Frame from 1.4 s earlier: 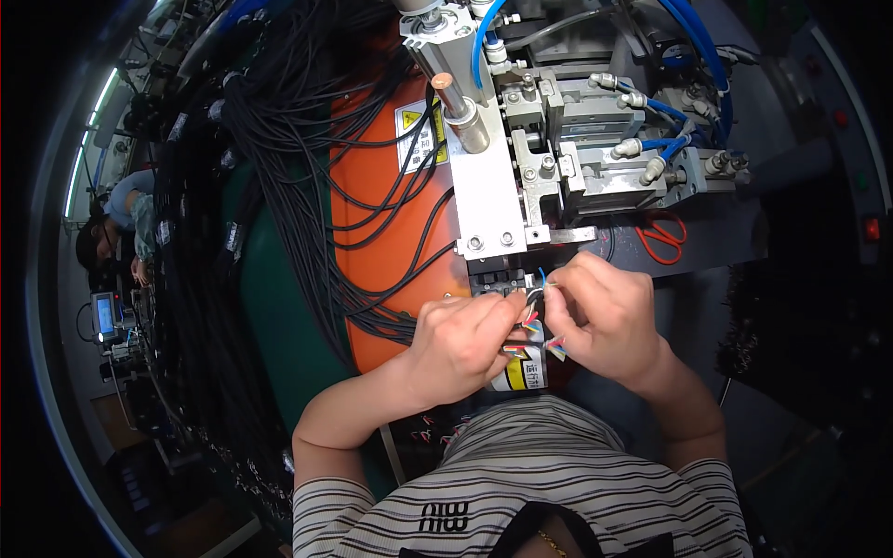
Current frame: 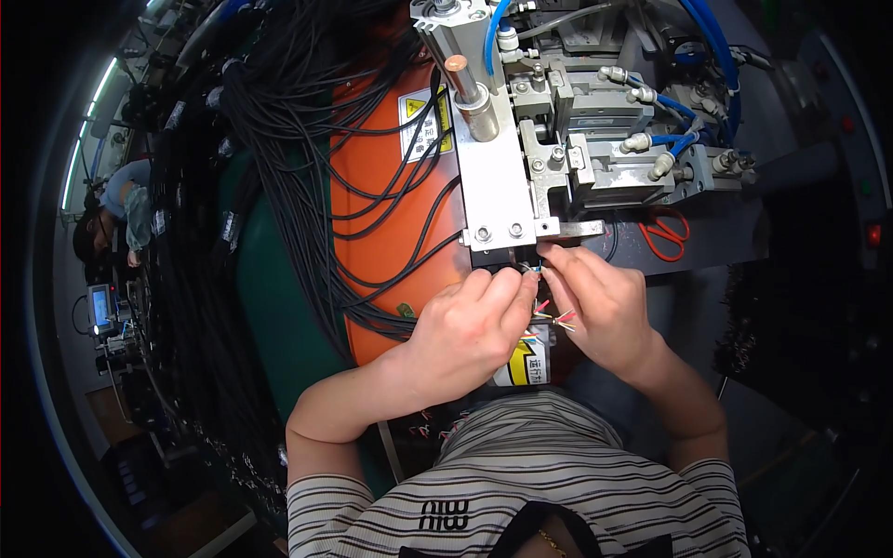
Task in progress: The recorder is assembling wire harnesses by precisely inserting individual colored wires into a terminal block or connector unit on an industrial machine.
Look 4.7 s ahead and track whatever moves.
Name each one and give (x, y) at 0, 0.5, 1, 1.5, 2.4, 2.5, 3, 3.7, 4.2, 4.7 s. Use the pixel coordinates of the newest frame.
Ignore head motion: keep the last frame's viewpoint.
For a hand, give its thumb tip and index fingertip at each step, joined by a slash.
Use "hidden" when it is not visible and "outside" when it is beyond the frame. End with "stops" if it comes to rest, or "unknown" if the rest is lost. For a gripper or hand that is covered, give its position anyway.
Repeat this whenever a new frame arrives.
bunch of black cables with colored wire ends: (527, 296) (491, 295) (495, 300) (521, 302) (526, 296) (524, 296) (525, 295) (519, 288) (483, 311) (508, 284)
left hand: (505, 321)/(532, 273) (451, 302)/(479, 271) (491, 300)/(493, 283) (512, 312)/(524, 288) (497, 319)/(524, 275) (495, 320)/(521, 274) (496, 320)/(527, 274) (482, 312)/(510, 274) (477, 311)/(493, 284) (505, 293)/(512, 271)
right hand: (549, 276)/(552, 272) (557, 270)/(559, 258) (543, 284)/(537, 272) (539, 285)/(528, 271) (555, 276)/(560, 277) (550, 282)/(558, 282) (552, 283)/(552, 278) (551, 266)/(554, 262) (502, 308)/(502, 289) (535, 281)/(528, 260)

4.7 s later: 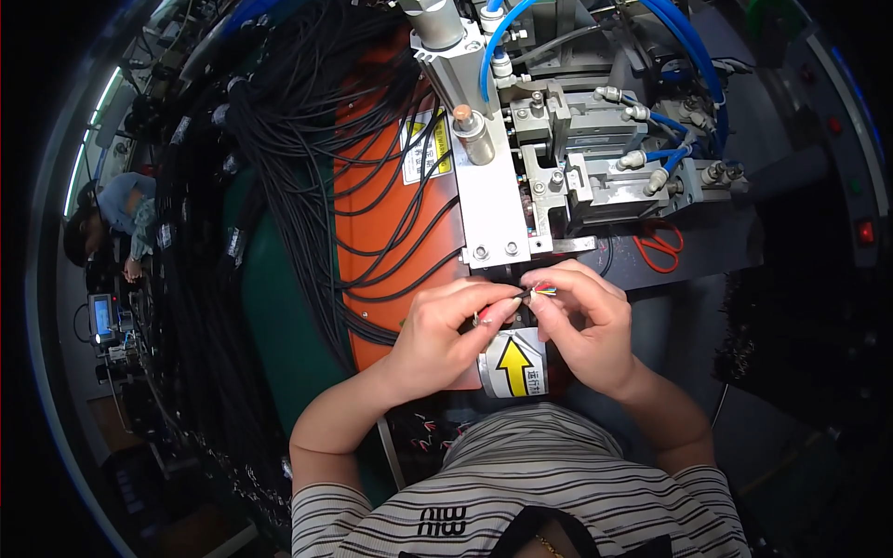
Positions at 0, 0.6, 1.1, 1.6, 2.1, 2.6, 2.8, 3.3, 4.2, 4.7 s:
bunch of black cables with colored wire ends: (508, 301) (527, 305) (522, 311) (520, 309) (517, 310) (526, 307) (525, 305) (448, 309) (508, 314) (526, 309)
left hand: (505, 310)/(511, 289) (514, 327)/(526, 302) (517, 313)/(520, 293) (498, 328)/(521, 285) (491, 330)/(520, 288) (503, 337)/(534, 288) (503, 333)/(531, 285) (452, 307)/(464, 272) (506, 329)/(510, 314) (522, 325)/(531, 303)
right hand: (534, 298)/(527, 278) (534, 301)/(525, 288) (555, 296)/(534, 290) (552, 294)/(555, 292) (549, 296)/(550, 291) (551, 293)/(556, 293) (549, 285)/(554, 287) (547, 292)/(554, 286) (539, 323)/(521, 301) (535, 315)/(525, 296)

